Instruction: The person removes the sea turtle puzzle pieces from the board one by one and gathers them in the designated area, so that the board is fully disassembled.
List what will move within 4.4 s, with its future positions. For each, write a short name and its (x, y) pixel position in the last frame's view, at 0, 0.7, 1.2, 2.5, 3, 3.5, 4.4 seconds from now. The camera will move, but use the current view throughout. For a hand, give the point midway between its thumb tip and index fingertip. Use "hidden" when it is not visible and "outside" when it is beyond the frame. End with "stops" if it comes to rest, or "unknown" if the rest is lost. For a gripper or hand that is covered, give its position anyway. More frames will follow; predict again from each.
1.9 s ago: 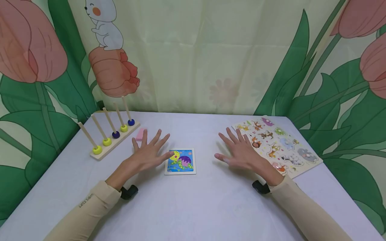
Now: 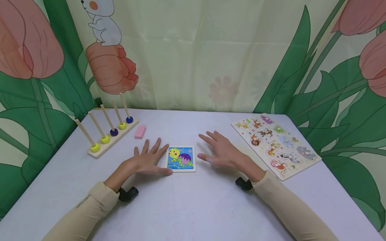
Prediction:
right hand: (200, 146) (194, 149) (188, 151) (176, 152) stops

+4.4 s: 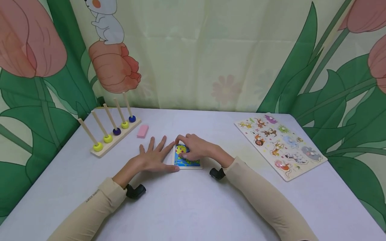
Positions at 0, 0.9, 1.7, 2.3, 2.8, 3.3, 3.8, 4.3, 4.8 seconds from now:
yellow and blue turtle-head corner puzzle piece: (180, 149) (180, 148) (179, 148) (180, 148) (180, 147) (181, 147) (189, 148) (200, 149) (206, 148)
right hand: (179, 151) (179, 150) (180, 149) (180, 149) (181, 149) (181, 149) (190, 150) (201, 149) (208, 149)

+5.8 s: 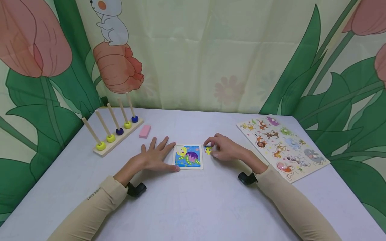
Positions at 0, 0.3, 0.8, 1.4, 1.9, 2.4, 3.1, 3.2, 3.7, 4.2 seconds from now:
right hand: (210, 150) (209, 150) (198, 150) (189, 151) (186, 152) stops

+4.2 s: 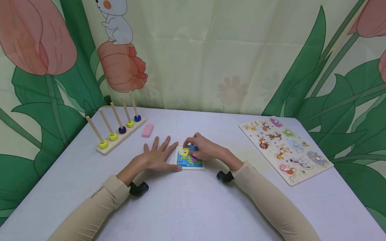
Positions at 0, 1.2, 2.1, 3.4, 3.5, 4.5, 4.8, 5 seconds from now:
blue edge puzzle piece with yellow patch: (191, 149) (192, 148) (196, 146) (220, 149) stops
right hand: (188, 152) (190, 149) (197, 147) (222, 151) stops

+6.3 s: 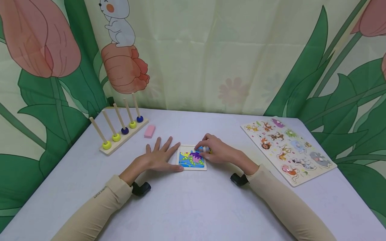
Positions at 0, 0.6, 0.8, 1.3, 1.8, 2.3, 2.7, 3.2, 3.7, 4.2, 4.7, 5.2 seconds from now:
blue corner puzzle piece with purple patch: (200, 149) (200, 150) (200, 149) (200, 149) (199, 149) (199, 149) (199, 149) (200, 149) (201, 149) (209, 150) (220, 151) (229, 153)
right hand: (199, 154) (198, 155) (199, 154) (199, 152) (199, 152) (199, 151) (200, 151) (200, 151) (201, 150) (209, 150) (221, 151) (230, 153)

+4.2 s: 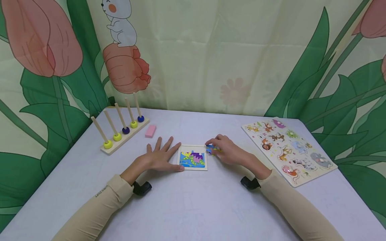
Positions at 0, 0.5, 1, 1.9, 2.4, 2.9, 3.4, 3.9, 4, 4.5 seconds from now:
blue corner puzzle piece with purple patch: (210, 150) (221, 152) (230, 153) (234, 153) stops
right hand: (210, 150) (222, 151) (231, 153) (235, 153) (234, 153) (234, 153) (230, 152) (213, 153) (210, 153) (198, 153)

